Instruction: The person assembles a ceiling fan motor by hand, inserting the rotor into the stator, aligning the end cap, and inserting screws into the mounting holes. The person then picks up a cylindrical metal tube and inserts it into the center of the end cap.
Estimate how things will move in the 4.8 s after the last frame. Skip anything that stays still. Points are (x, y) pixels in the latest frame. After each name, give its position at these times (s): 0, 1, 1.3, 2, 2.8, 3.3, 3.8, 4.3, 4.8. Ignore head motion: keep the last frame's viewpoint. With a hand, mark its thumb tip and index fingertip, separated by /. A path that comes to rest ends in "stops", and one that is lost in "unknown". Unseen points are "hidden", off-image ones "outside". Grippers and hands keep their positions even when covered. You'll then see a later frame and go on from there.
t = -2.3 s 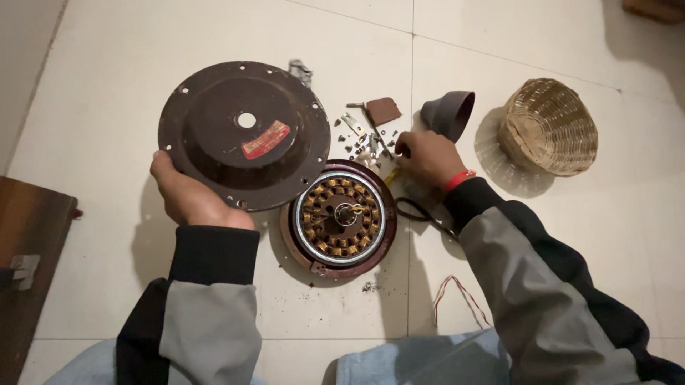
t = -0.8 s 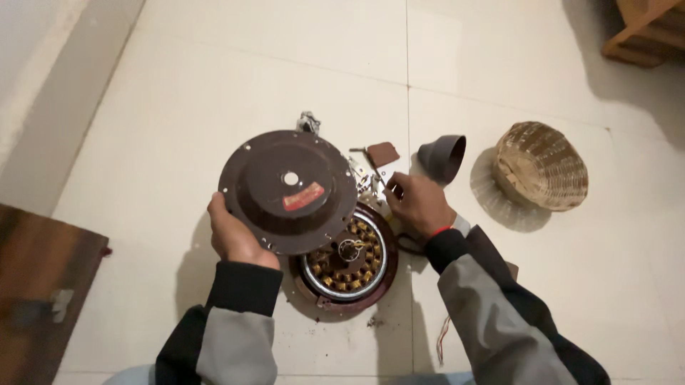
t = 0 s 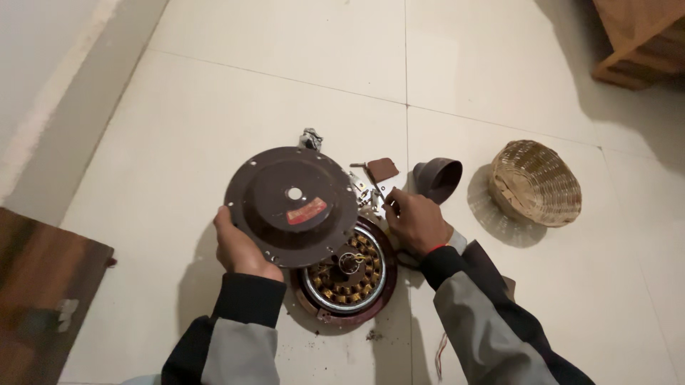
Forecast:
round brown end cap with red label: (291, 206) (283, 201) (282, 200) (282, 200) (279, 199) (279, 200) (265, 199) (268, 198) (272, 197)
fan motor housing with copper stator: (344, 271) (344, 271) (344, 271) (344, 271) (338, 280) (330, 294) stops
left hand: (218, 208)/(240, 200) (212, 209)/(238, 195) (210, 208)/(235, 195) (209, 209)/(234, 195) (207, 208)/(232, 191) (204, 208)/(229, 193) (195, 212)/(222, 199) (196, 208)/(221, 192) (200, 208)/(227, 197)
right hand: (387, 209)/(391, 204) (397, 198)/(397, 195) (411, 185)/(406, 184) (399, 198)/(406, 194) (374, 238)/(374, 231) (380, 246)/(358, 240) (360, 218)/(356, 208) (355, 218)/(357, 216) (397, 209)/(396, 205)

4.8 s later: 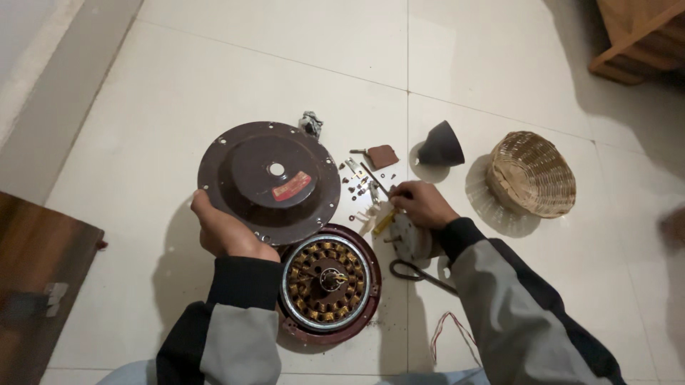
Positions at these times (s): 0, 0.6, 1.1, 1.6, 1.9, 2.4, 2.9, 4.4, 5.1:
round brown end cap with red label: (270, 183) (290, 186) (293, 189) (294, 189) (294, 190) (288, 192) (276, 194) (274, 180) (276, 185)
left hand: (196, 192)/(223, 182) (215, 187)/(241, 180) (220, 190)/(245, 180) (221, 187)/(246, 181) (224, 187)/(246, 184) (219, 188)/(239, 189) (208, 191)/(229, 185) (199, 175)/(226, 163) (200, 201)/(230, 178)
right hand: (392, 199)/(391, 195) (398, 182)/(402, 181) (399, 183)/(404, 182) (401, 186)/(406, 186) (401, 185)/(405, 183) (398, 184)/(402, 184) (391, 185)/(396, 186) (363, 187)/(363, 171) (375, 244)/(375, 239)

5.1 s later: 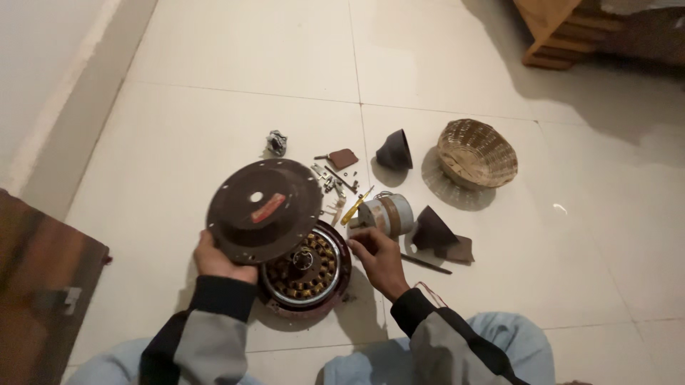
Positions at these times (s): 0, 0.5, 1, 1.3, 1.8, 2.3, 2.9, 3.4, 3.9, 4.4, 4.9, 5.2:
round brown end cap with red label: (264, 210) (259, 211) (265, 218) (259, 218) (249, 221) (235, 223) (254, 227) (261, 227) (262, 225) (261, 223) (265, 224) (291, 232)
small reddish-brown square piece: (342, 159) (342, 159) (342, 159) (342, 159) (342, 159) (342, 159) (367, 157) (366, 162) (363, 166) (360, 172) stops
left hand: (204, 231)/(226, 210) (201, 236)/(222, 221) (202, 233)/(227, 219) (196, 237)/(217, 223) (184, 242)/(206, 224) (173, 251)/(193, 238) (190, 248)/(212, 233) (198, 247)/(219, 232) (198, 244)/(218, 230) (194, 239)/(216, 225) (198, 230)/(222, 215) (221, 224)/(244, 216)
right hand: (352, 243)/(353, 240) (358, 259)/(356, 253) (355, 251)/(351, 235) (361, 254)/(351, 232) (357, 258)/(347, 240) (345, 228)/(339, 205) (356, 196)/(355, 181) (374, 174)/(367, 161) (355, 183)/(354, 181) (349, 218)/(345, 217) (339, 223)/(332, 218) (349, 206)/(327, 213)

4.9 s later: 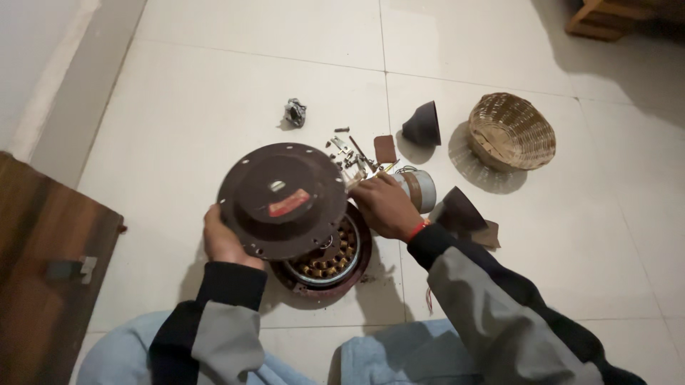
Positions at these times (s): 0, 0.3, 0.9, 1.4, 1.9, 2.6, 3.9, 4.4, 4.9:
round brown end cap with red label: (283, 200) (309, 210) (348, 171) (345, 201) (353, 193) (348, 203) (325, 234) stops
left hand: (214, 204)/(238, 189) (237, 199)/(261, 191) (322, 238)/(316, 216) (321, 233)/(311, 215) (332, 230)/(322, 221) (328, 234)/(317, 217) (273, 213)/(274, 217) (299, 211)/(291, 198) (318, 223)/(321, 218)
right hand: (358, 202)/(351, 197) (371, 185)/(347, 192) (401, 164)/(375, 161) (393, 183)/(369, 182) (399, 179)/(374, 177) (392, 185)/(367, 185) (369, 197)/(348, 204) (370, 199)/(351, 206) (370, 199)/(353, 208)

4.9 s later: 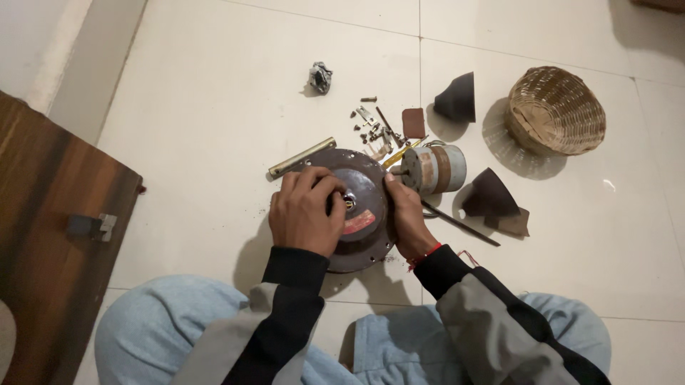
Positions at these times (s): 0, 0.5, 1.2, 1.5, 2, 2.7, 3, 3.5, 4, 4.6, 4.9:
round brown end cap with red label: (342, 210) (345, 214) (338, 196) (342, 194) (344, 200) (342, 197) (344, 194) (310, 156) (305, 157) (293, 159) (295, 160)
left hand: (337, 197)/(341, 192) (347, 205)/(349, 199) (350, 209)/(343, 179) (360, 211)/(345, 174) (355, 211)/(350, 189) (349, 207)/(349, 195) (287, 160)/(293, 162) (241, 172)/(258, 176) (236, 178)/(254, 185) (224, 183)/(243, 188) (226, 182)/(244, 189)
right hand: (392, 176)/(373, 184) (394, 179)/(374, 186) (395, 168)/(372, 171) (402, 166)/(379, 169) (404, 179)/(380, 175) (406, 173)/(380, 172) (412, 167)/(383, 166) (342, 213)/(350, 195) (349, 196)/(356, 192) (352, 198)/(345, 192) (353, 197)/(338, 194)

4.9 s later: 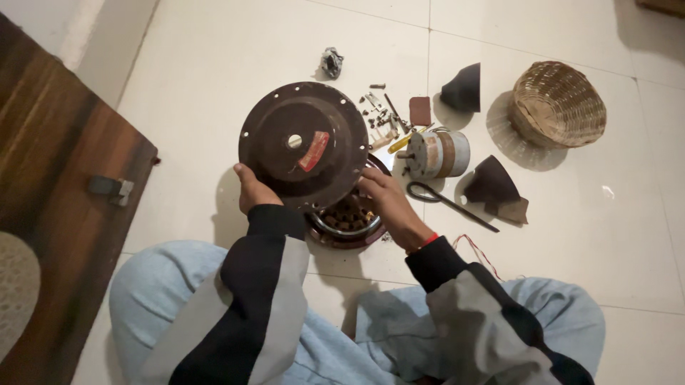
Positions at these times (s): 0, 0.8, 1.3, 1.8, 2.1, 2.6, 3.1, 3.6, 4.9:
round brown end cap with red label: (303, 145) (308, 148) (306, 148) (304, 148) (305, 147) (325, 151) (361, 187) (352, 184) (348, 189)
left hand: (236, 163)/(251, 172) (239, 161)/(257, 167) (237, 162)/(255, 174) (235, 161)/(253, 167) (236, 161)/(254, 172) (255, 152)/(269, 163) (305, 152)/(322, 156) (299, 150)/(312, 147) (301, 151)/(316, 149)
right hand: (360, 179)/(345, 176) (369, 185)/(365, 179) (372, 180)/(367, 180) (364, 179)/(373, 181) (362, 178)/(369, 174) (383, 187)/(372, 182) (415, 180)/(396, 172) (404, 176)/(384, 169) (390, 188)/(375, 191)

